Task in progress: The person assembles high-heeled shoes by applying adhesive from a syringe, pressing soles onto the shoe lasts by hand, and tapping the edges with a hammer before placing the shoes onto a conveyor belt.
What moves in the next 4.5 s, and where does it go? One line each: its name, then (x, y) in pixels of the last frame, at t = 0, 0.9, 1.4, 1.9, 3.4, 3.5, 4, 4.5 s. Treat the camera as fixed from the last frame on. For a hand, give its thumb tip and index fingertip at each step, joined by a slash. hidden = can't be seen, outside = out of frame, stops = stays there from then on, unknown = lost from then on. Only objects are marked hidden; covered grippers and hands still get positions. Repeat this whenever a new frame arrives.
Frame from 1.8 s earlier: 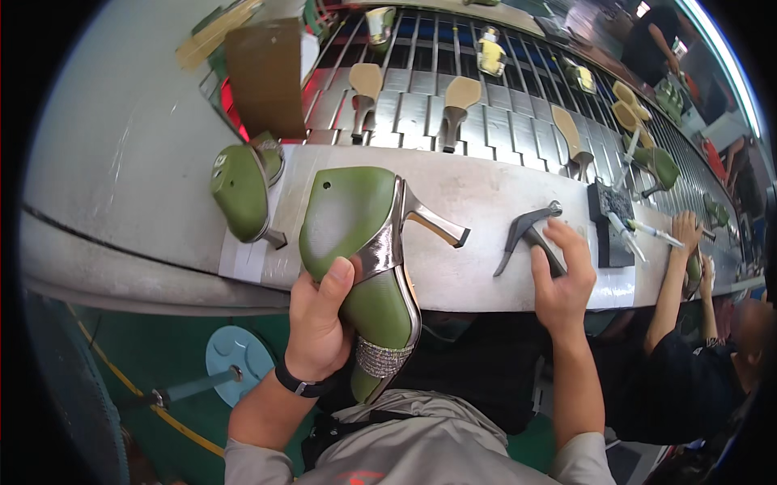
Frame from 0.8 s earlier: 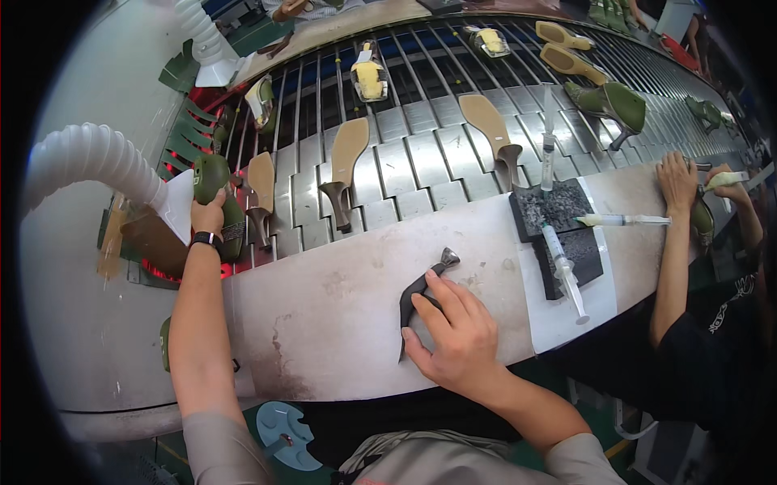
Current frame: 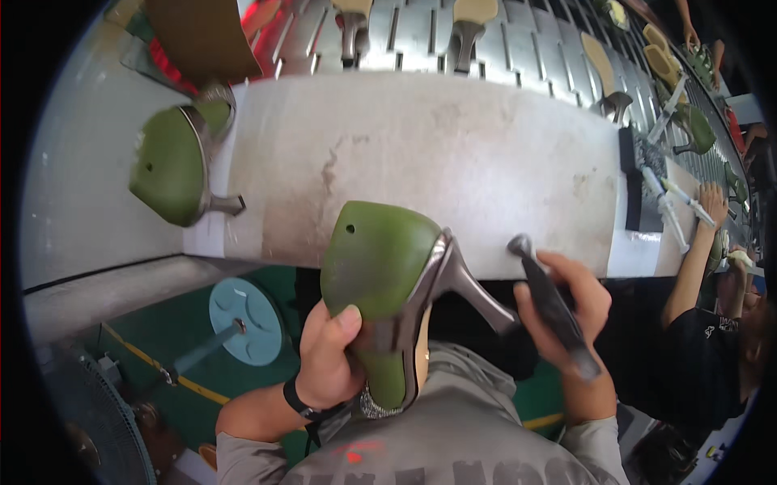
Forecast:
green high-heeled shoe on last with glitter strap: (386, 297) (404, 302) (404, 297) (404, 308) outside outside stops
black cobbler's hammer: (552, 306) (498, 359) (501, 362) (503, 368) (553, 194) stops
tan sole with metallic heel: (605, 75) (605, 75) (605, 75) (605, 75) (605, 75) (605, 75) (616, 102) (644, 8)
left hand: (349, 298)/(382, 264) (377, 308)/(396, 280) (387, 312)/(393, 280) (374, 298)/(398, 278) (315, 1)/outside (384, 96)/(352, 48) (386, 231)/(354, 175) (359, 272)/(331, 209)
right hand: (529, 283)/(543, 249) (467, 368)/(475, 327) (469, 368)/(475, 327) (462, 372)/(470, 333) (565, 173)/(576, 144) (586, 79)/(584, 76) (618, 78)/(622, 79) (635, 20)/(650, 24)

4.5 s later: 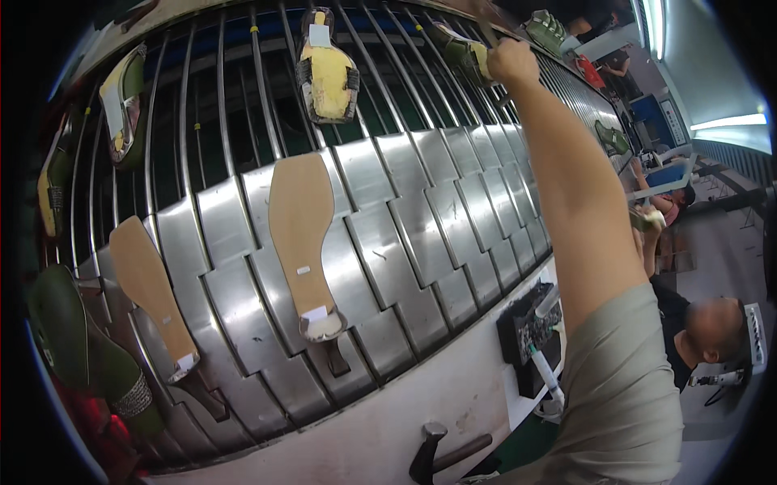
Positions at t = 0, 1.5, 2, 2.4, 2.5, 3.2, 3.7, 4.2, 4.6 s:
tan sole with metallic heel: (492, 22) (358, 452) (358, 465) outside outside outside outside outside outside
green lasted shoe upper with yellow glued bottom: (469, 58) outside outside outside outside outside outside hidden hidden
right hand: (481, 47)/(501, 41) (354, 471)/(338, 458) (372, 474)/(373, 444) outside outside outside outside outside outside

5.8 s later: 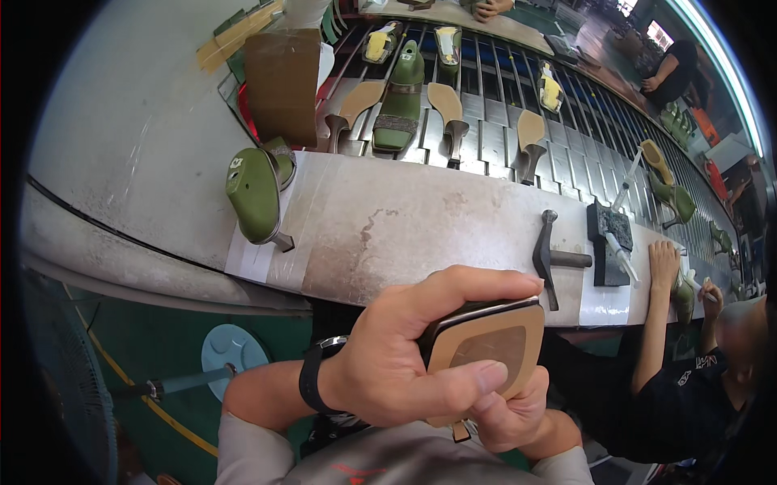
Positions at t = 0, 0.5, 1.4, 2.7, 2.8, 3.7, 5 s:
tan sole with metallic heel: (486, 354) (505, 310) (513, 272) (354, 340) (359, 341) (437, 232) (457, 261)
green lasted shoe upper with yellow glued bottom: (459, 318) (449, 291) (458, 278) (391, 295) (393, 296) (394, 259) (423, 268)
left hand: (485, 370)/(516, 282) (455, 186)/(527, 202) (486, 251)/(514, 166) (341, 290)/(324, 256) (355, 292)/(326, 262) (431, 109)/(456, 101) (438, 156)/(450, 186)
right hand: (464, 385)/(449, 383) (508, 325)/(476, 289) (517, 274)/(482, 269) (384, 367)/(406, 373) (380, 367)/(411, 377) (459, 253)/(427, 270) (464, 329)/(493, 276)

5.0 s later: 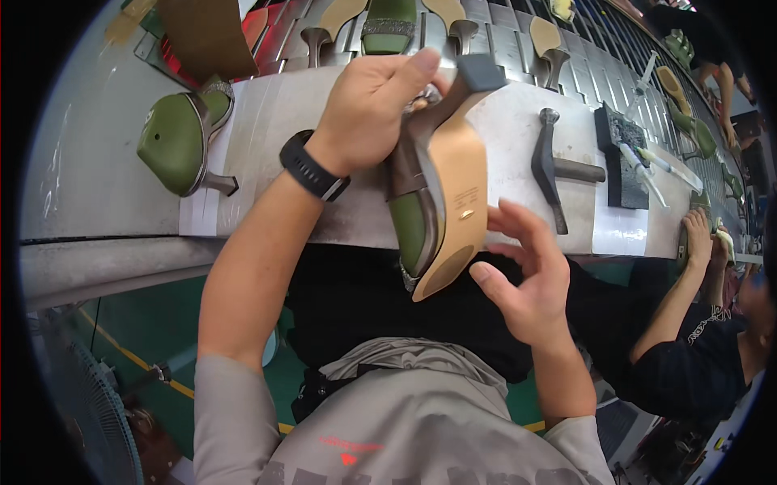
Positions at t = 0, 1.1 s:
tan sole with metallic heel: (456, 182) (449, 206)
left hand: (419, 48)/(440, 87) (373, 71)/(457, 124)
right hand: (470, 265)/(503, 198) (459, 201)/(467, 162)

